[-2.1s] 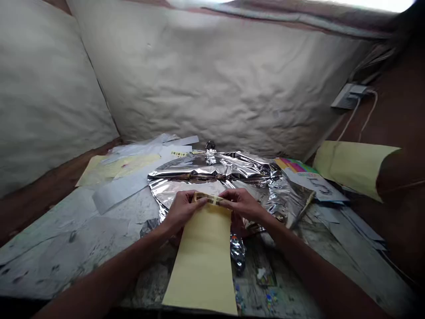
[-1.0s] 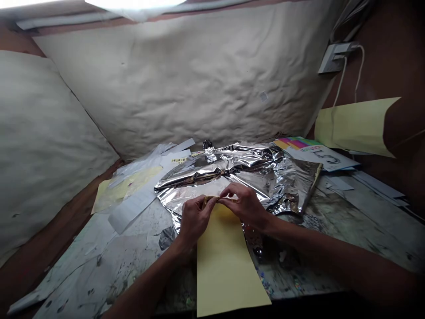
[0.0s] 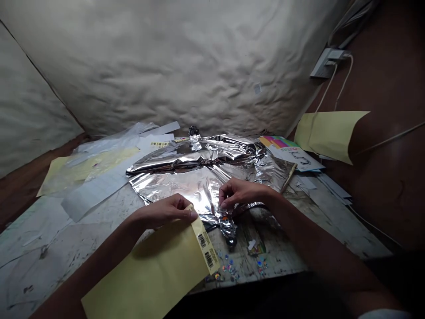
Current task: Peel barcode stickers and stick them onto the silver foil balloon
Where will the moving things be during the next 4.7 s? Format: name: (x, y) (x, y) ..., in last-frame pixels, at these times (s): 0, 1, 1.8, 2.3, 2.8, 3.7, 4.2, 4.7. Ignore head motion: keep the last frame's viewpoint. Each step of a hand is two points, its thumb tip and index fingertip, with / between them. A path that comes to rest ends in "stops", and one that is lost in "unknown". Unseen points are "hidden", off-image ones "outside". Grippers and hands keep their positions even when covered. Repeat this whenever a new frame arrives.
yellow sticker backing sheet: (156, 270) (155, 275) (158, 270) (177, 268) (186, 268) (200, 269) (200, 257) (200, 245)
silver foil balloon: (199, 186) (199, 186) (199, 185) (194, 178) (187, 180) (189, 180) (184, 150) (187, 151)
left hand: (199, 217)/(179, 219) (202, 222)/(181, 223) (200, 222)/(182, 225) (210, 223)/(209, 227) unknown
right hand: (223, 209)/(223, 207) (222, 207)/(221, 199) (230, 214)/(226, 217) (227, 195)/(231, 194) (223, 185)/(229, 185) (214, 184)/(225, 185) (195, 123)/(201, 128) unknown

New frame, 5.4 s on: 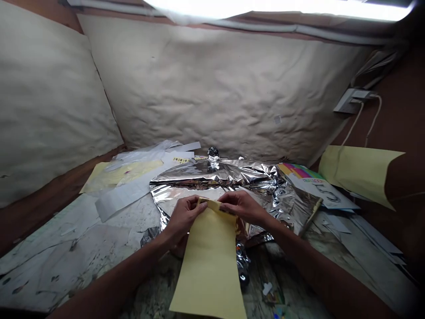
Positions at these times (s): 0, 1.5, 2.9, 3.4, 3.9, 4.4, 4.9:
yellow sticker backing sheet: (210, 261) (200, 274) (175, 307) (171, 310) (173, 306) (179, 295) (198, 267)
silver foil balloon: (212, 193) (212, 193) (212, 193) (215, 208) (209, 196) (208, 172) (207, 171)
left hand: (210, 204)/(210, 203) (214, 218)/(216, 213) (205, 269)/(229, 234) (204, 276)/(231, 237) (203, 288)/(229, 237) (204, 300)/(229, 239) (212, 235)/(222, 209)
right hand: (219, 207)/(216, 206) (215, 208)/(214, 209) (242, 233)/(233, 228) (245, 242)/(240, 244) (242, 204)/(245, 211) (214, 149)/(217, 153) (217, 159)/(216, 157)

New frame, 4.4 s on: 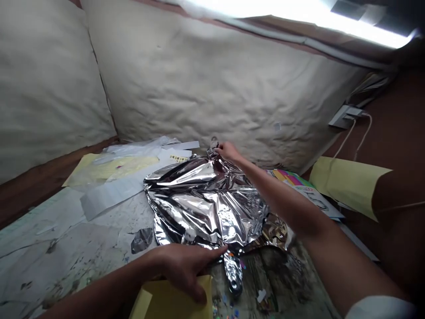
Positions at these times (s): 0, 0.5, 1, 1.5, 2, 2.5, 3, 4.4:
yellow sticker backing sheet: (173, 303) (196, 274) (200, 266) (210, 257) (200, 277) (199, 281) (202, 280) (179, 298)
left hand: (200, 309)/(227, 243) (212, 240)/(222, 212) (211, 222)/(203, 202) (203, 205)/(205, 195) (211, 209)/(211, 207) (210, 212)/(211, 216) (211, 213)/(213, 216) (211, 231)/(211, 230)
right hand: (214, 150)/(217, 154) (216, 160)/(216, 158) (262, 182)/(261, 180) (227, 206)/(220, 200) (216, 218)/(214, 213) (215, 216)/(212, 212) (214, 217)/(213, 214) (231, 221)/(231, 220)

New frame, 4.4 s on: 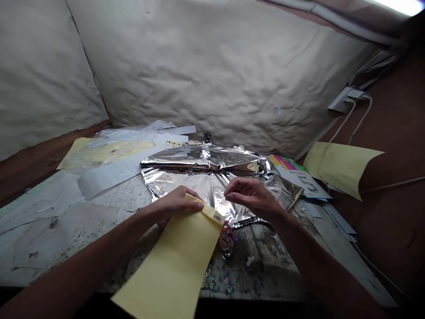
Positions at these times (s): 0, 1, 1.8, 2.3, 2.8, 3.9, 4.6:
yellow sticker backing sheet: (176, 263) (157, 287) (160, 283) (165, 271) (178, 253) (191, 252) (188, 258)
silver foil balloon: (205, 186) (205, 186) (207, 187) (201, 159) (197, 154) (209, 157) (209, 157)
left hand: (206, 208)/(206, 208) (200, 257)/(220, 219) (198, 270)/(222, 223) (194, 284)/(222, 227) (197, 269)/(223, 221) (201, 195)/(199, 199) (200, 196)/(196, 203)
right hand: (224, 198)/(225, 197) (227, 213)/(227, 205) (233, 211)/(239, 212) (216, 142)/(220, 145) (205, 141)/(206, 139) (206, 195)/(203, 195) (210, 194)/(210, 194)

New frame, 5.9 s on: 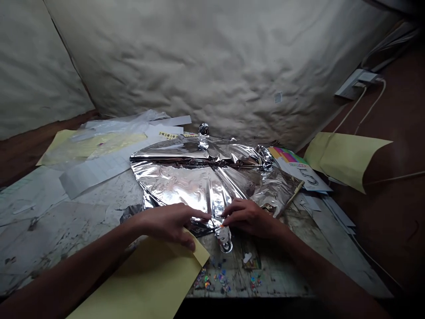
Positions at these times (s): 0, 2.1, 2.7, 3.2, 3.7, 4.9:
yellow sticker backing sheet: (149, 281) (174, 250) hidden hidden hidden hidden
silver foil balloon: (204, 186) (197, 151) (203, 149) stops
left hand: (195, 249)/(213, 218) (202, 243)/(212, 228) unknown
right hand: (230, 225)/(223, 227) (199, 136)/(200, 131) (227, 190)/(220, 175) (227, 185)/(226, 169) (225, 184)/(224, 171) (223, 195)/(215, 191)

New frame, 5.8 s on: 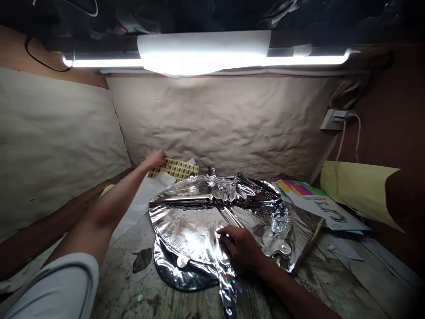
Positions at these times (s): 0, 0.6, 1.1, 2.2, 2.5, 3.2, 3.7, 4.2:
full yellow barcode sticker sheet: (175, 168) (213, 204) (234, 197) (206, 201) (188, 216) (195, 222) stops
left hand: (170, 160)/(168, 159) (199, 212)/(202, 208) (207, 203)/(206, 200) (184, 182)/(181, 167) (184, 193)/(188, 195) (194, 195)/(198, 194) (195, 197)/(200, 196) (191, 195)/(202, 197)
right hand: (224, 239)/(217, 235) (235, 219)/(222, 210) (235, 215)/(232, 215) (199, 190)/(201, 189) (192, 199)/(194, 202) (196, 198)/(190, 193) (199, 196)/(193, 195) (205, 195)/(202, 194)

